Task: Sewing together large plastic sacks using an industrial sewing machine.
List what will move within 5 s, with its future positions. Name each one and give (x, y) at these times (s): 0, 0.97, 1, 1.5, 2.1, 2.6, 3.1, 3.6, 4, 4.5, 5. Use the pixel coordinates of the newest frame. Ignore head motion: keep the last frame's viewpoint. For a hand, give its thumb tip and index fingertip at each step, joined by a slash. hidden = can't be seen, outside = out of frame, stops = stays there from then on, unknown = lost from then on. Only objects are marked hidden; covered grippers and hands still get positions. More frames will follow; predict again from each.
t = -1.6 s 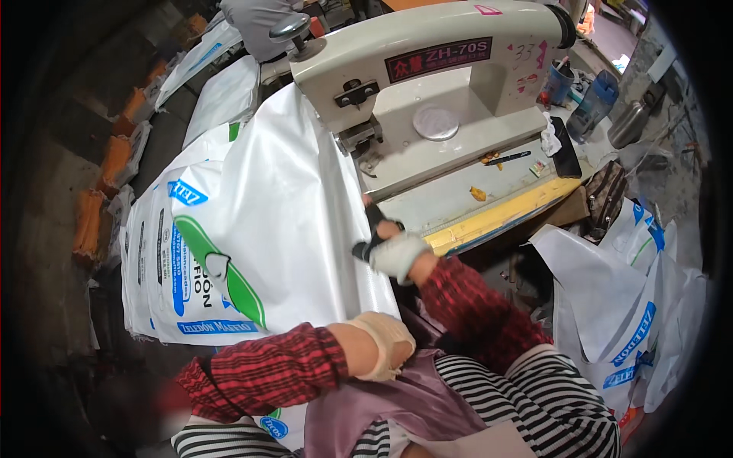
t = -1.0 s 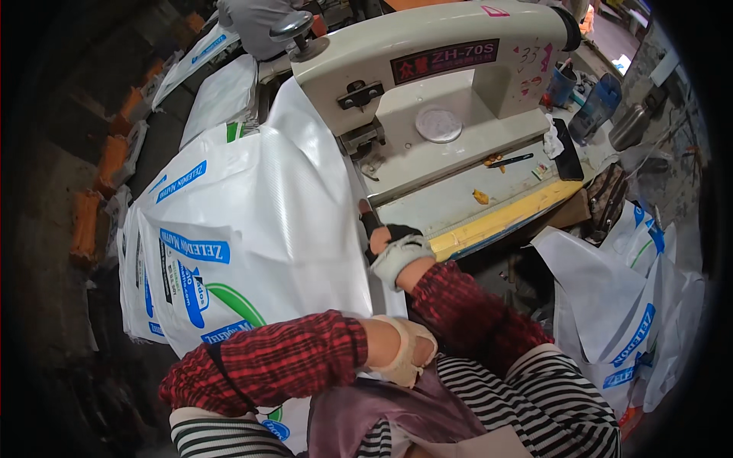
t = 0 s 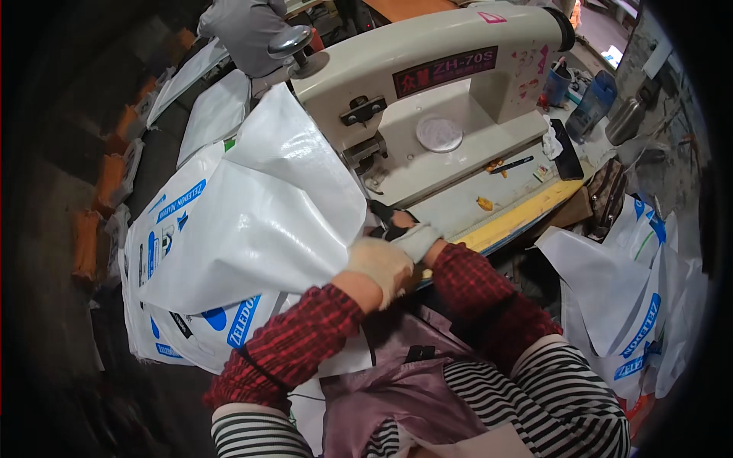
white printed plastic sack: (258, 235) (112, 350) (109, 361) (120, 378) (200, 447) (257, 417) (284, 409) (286, 399) (275, 402) (289, 415) (289, 415)
white printed plastic sack: hidden (227, 273) (227, 273) (227, 273) (227, 273) (227, 273) (227, 273) (227, 273) (227, 273) (233, 266) (239, 257)
left hand: (395, 283)/(390, 278) (208, 318)/(205, 312) (229, 332)/(236, 328) (238, 367)/(244, 365) outside outside (372, 456)/outside (365, 456)/outside (323, 415)/(318, 421) (322, 283)/(314, 279) (229, 289)/(237, 294)
right hand: (373, 241)/(371, 218) (272, 198)/(262, 181) (276, 190)/(265, 176) outside (244, 281)/(235, 274) (337, 319)/(341, 314) (334, 311)/(339, 303) (328, 315)/(333, 307) (385, 327)/(396, 313) (381, 354)/(372, 346) (387, 320)/(377, 316)

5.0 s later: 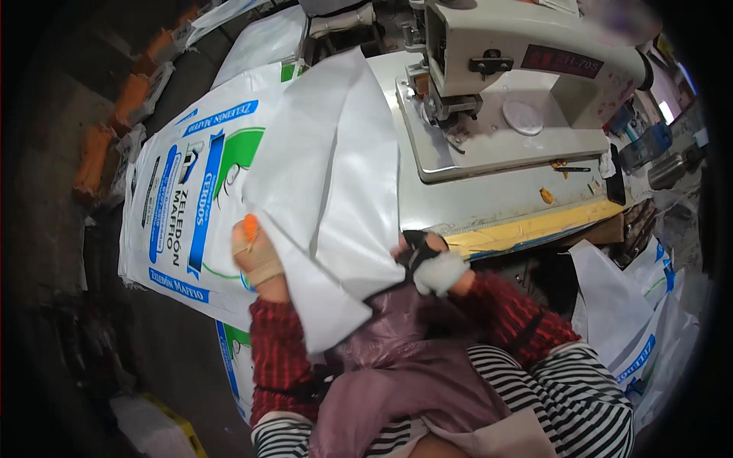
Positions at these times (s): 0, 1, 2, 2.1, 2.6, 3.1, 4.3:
white printed plastic sack: (269, 189) (314, 208) (309, 167) (306, 172) (297, 174) (324, 193) (313, 164)
left hand: (260, 220)/(267, 227) (247, 29)/(258, 34) (428, 277)/(432, 278) (454, 291)/(440, 308) (306, 345)/(291, 327) (464, 375)/(460, 366) (460, 279)/(456, 273)
right hand: (426, 288)/(417, 281) (433, 248)/(434, 235) (443, 200)/(443, 190) (439, 206)/(440, 198) (447, 214)/(447, 188) (443, 269)/(446, 266) (438, 206)/(435, 176)

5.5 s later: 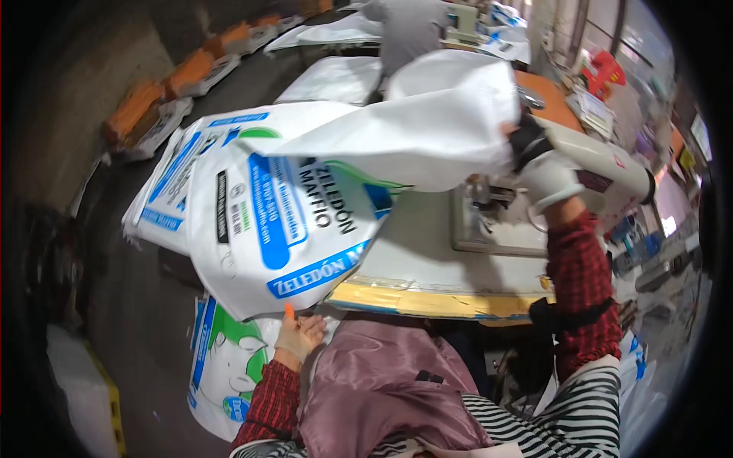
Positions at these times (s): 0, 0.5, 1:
white printed plastic sack: (326, 189) (227, 282) (193, 367)
left hand: (294, 303)/(308, 313) (96, 346)/(101, 348) (171, 453)/(175, 436)
right hand: (514, 152)/(509, 136) (532, 62)/(520, 57) (313, 298)/(303, 293)

